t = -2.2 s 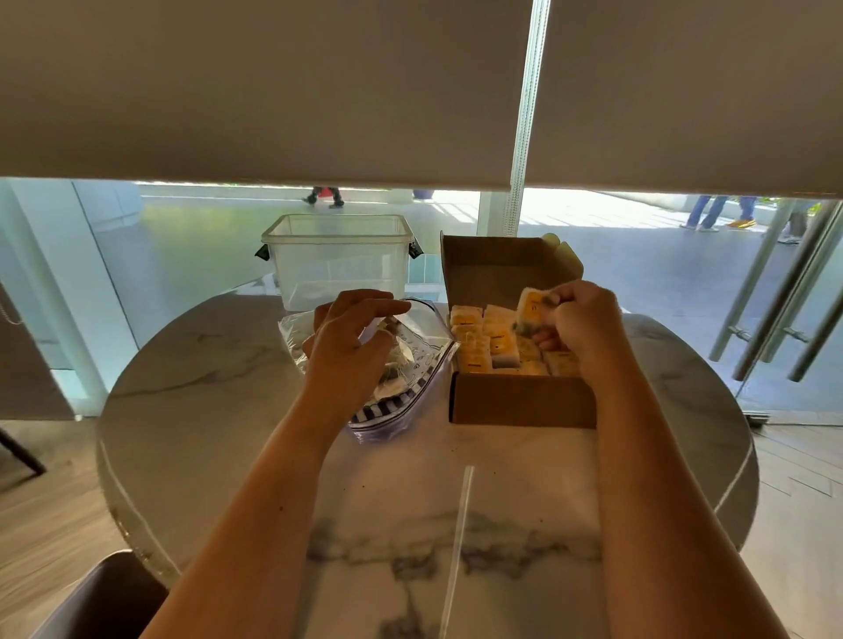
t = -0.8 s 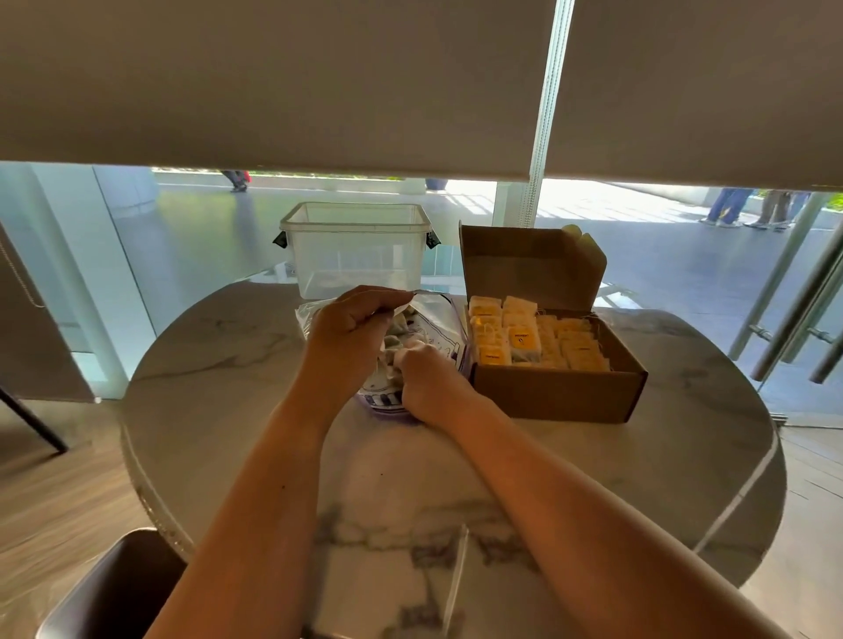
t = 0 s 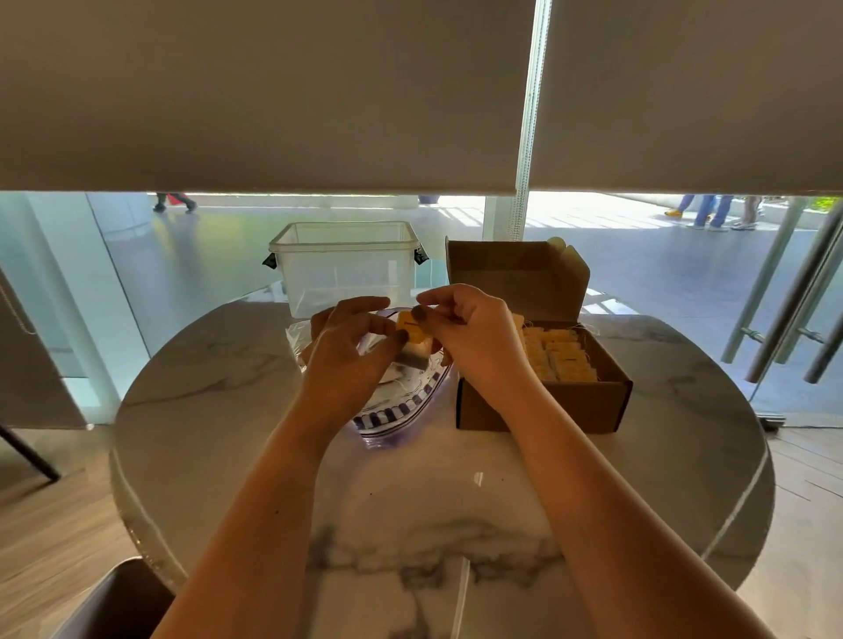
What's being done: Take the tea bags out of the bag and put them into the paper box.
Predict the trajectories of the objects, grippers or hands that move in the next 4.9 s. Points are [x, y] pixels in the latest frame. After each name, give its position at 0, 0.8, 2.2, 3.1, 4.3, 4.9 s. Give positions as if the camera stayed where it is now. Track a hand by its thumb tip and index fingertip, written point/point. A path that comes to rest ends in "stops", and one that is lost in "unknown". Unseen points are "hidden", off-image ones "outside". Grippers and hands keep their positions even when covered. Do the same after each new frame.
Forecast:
clear plastic zip bag: [389, 379] [395, 374] [391, 362] [396, 382] [398, 373] [386, 380]
yellow-tagged tea bag: [414, 339] [514, 358] [510, 359] hidden hidden hidden
yellow-tagged tea bag: hidden hidden hidden [407, 332] [518, 357] [523, 360]
left hand: [401, 327]/[403, 329] [392, 327]/[405, 308] [364, 325]/[396, 306] [392, 317]/[400, 316] [376, 342]/[412, 314] [371, 334]/[401, 311]
right hand: [418, 309]/[417, 296] [529, 345]/[521, 350] [377, 391]/[361, 374] [404, 316]/[416, 283] [528, 363]/[523, 356] [407, 358]/[392, 353]

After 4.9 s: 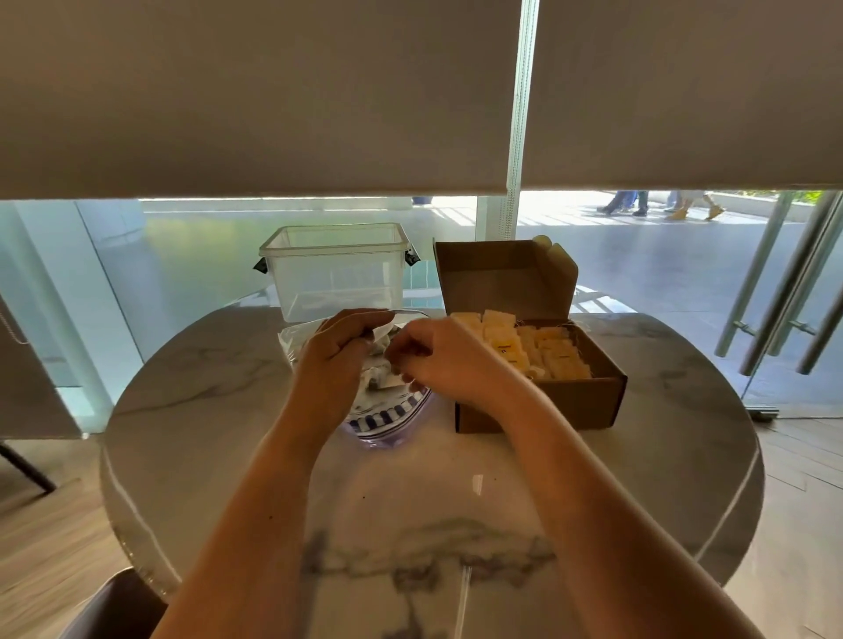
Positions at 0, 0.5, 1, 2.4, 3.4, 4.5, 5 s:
clear plastic zip bag: [378, 382] [383, 367] [371, 393] [349, 358] [374, 389] [370, 377] [373, 388]
yellow-tagged tea bag: hidden hidden hidden [547, 336] [520, 370] stops
left hand: [361, 337]/[391, 313] [360, 337]/[391, 314] [367, 342]/[395, 318] [508, 369]/[521, 358] [426, 340]/[446, 330] [355, 331]/[383, 318] [425, 336]/[416, 328]
right hand: [397, 360]/[382, 356] [388, 405]/[374, 382] [380, 351]/[368, 335] [541, 342]/[545, 325] [504, 349]/[502, 318] [388, 372]/[396, 350] [419, 311]/[428, 286]

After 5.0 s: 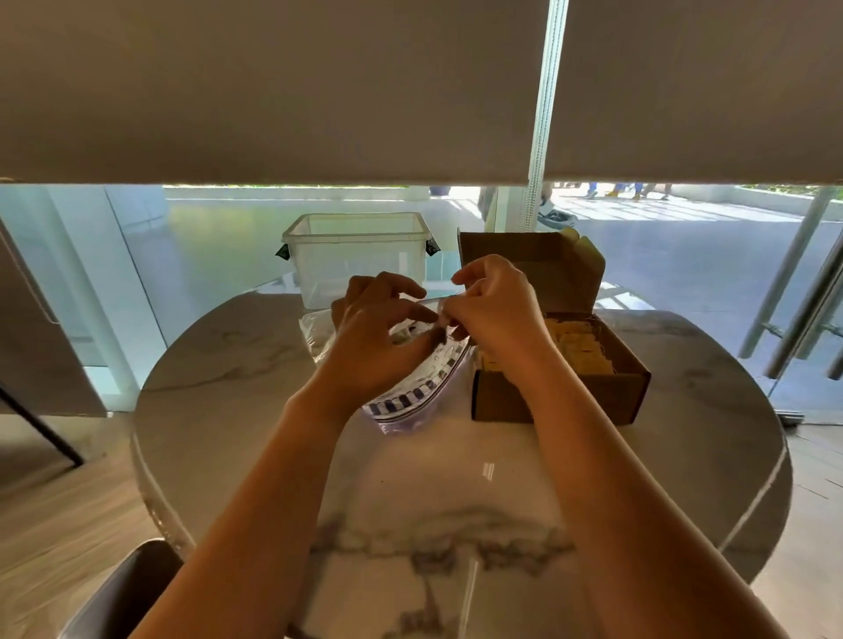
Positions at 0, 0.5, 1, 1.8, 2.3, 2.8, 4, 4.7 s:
clear plastic zip bag: [395, 375] [378, 353] [378, 353] [404, 367] [379, 338] [376, 329] [415, 353] [411, 369]
yellow-tagged tea bag: [439, 314] [484, 283] [560, 300] [545, 315] stops
left hand: [447, 325]/[437, 318] [490, 283]/[502, 294] [500, 360]/[489, 333] [383, 354]/[406, 296] [371, 286]/[369, 261] [356, 277]/[353, 252] [383, 324]/[414, 313] [420, 295]/[425, 296]
right hand: [441, 301]/[450, 276] [501, 271]/[501, 265] [570, 293]/[568, 290] [545, 288]/[543, 275] [381, 355]/[373, 344] [336, 342]/[348, 339] [409, 391]/[390, 375] [466, 289]/[454, 276]

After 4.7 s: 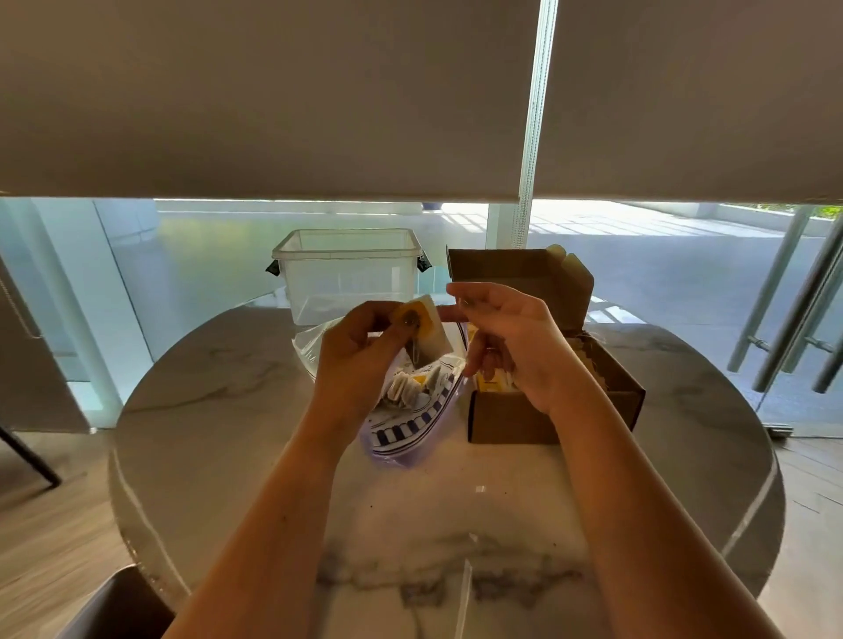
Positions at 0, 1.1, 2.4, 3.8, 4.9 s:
yellow-tagged tea bag: [424, 329] [544, 350] [539, 337] hidden hidden
left hand: [411, 313]/[416, 314] [398, 343]/[429, 341] [391, 325]/[411, 324] [413, 330]/[418, 321] [377, 338]/[408, 330]
right hand: [457, 307]/[444, 294] [549, 337]/[549, 340] [404, 358]/[396, 329] [515, 294]/[514, 286] [515, 306]/[508, 299]

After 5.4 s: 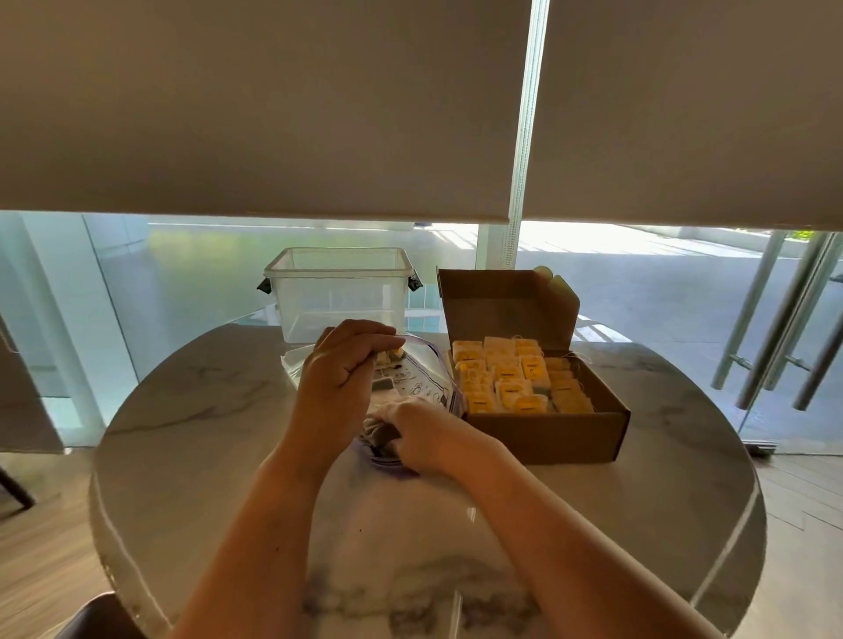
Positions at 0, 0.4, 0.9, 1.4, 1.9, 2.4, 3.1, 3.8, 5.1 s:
clear plastic zip bag: [398, 385] [395, 386] [396, 387] [379, 415] [391, 416] [391, 416] [395, 401] [384, 397] [397, 416]
yellow-tagged tea bag: hidden hidden hidden [386, 379] [412, 369] [461, 343] [543, 378] [538, 377] hidden
left hand: [365, 353]/[401, 342] [363, 354]/[399, 342] [367, 358]/[402, 351] [365, 360]/[402, 351] [397, 347]/[399, 337] [411, 351]/[414, 347] [360, 369]/[403, 358] [365, 364]/[401, 348] [421, 367]/[423, 367]
right hand: [399, 443]/[371, 412] [390, 431]/[366, 411] [367, 421]/[375, 430] [396, 377]/[387, 376] [422, 362]/[413, 349] [467, 340]/[469, 327] [547, 369]/[547, 370] [389, 412]/[386, 400] [451, 359]/[450, 352]

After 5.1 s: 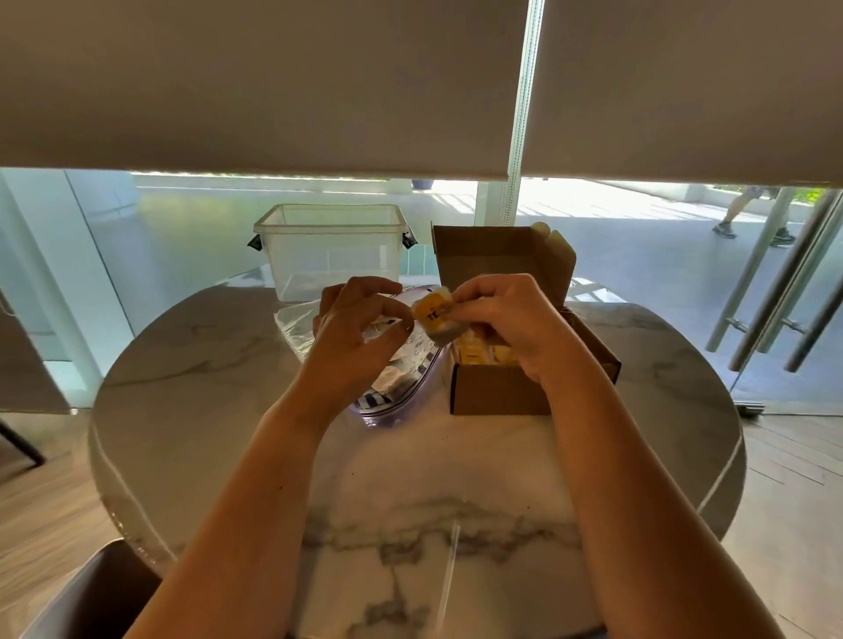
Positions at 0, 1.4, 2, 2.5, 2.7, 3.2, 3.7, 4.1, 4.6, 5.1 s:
clear plastic zip bag: [389, 366] [389, 343] [385, 347] [373, 364] [381, 366] [381, 366] [390, 358] [388, 353] [377, 341] [373, 344]
yellow-tagged tea bag: [439, 316] [533, 338] [533, 338] hidden hidden hidden hidden hidden hidden hidden
yellow-tagged tea bag: hidden hidden hidden [409, 316] [424, 323] [506, 303] [532, 327] [527, 332] stops
left hand: [412, 318]/[414, 318] [365, 317]/[402, 306] [359, 321]/[401, 308] [379, 295]/[398, 304] [406, 314]/[409, 318] [407, 327]/[416, 323] [369, 330]/[407, 319] [358, 318]/[393, 305] [347, 316]/[386, 298] [351, 314]/[388, 299]
right hand: [442, 309]/[441, 302] [387, 392]/[372, 381] [388, 397]/[382, 376] [436, 333]/[417, 303] [450, 336]/[425, 310] [520, 303]/[517, 294] [545, 323]/[549, 332] [531, 289]/[524, 285] [370, 360]/[372, 352] [382, 357]/[381, 354]

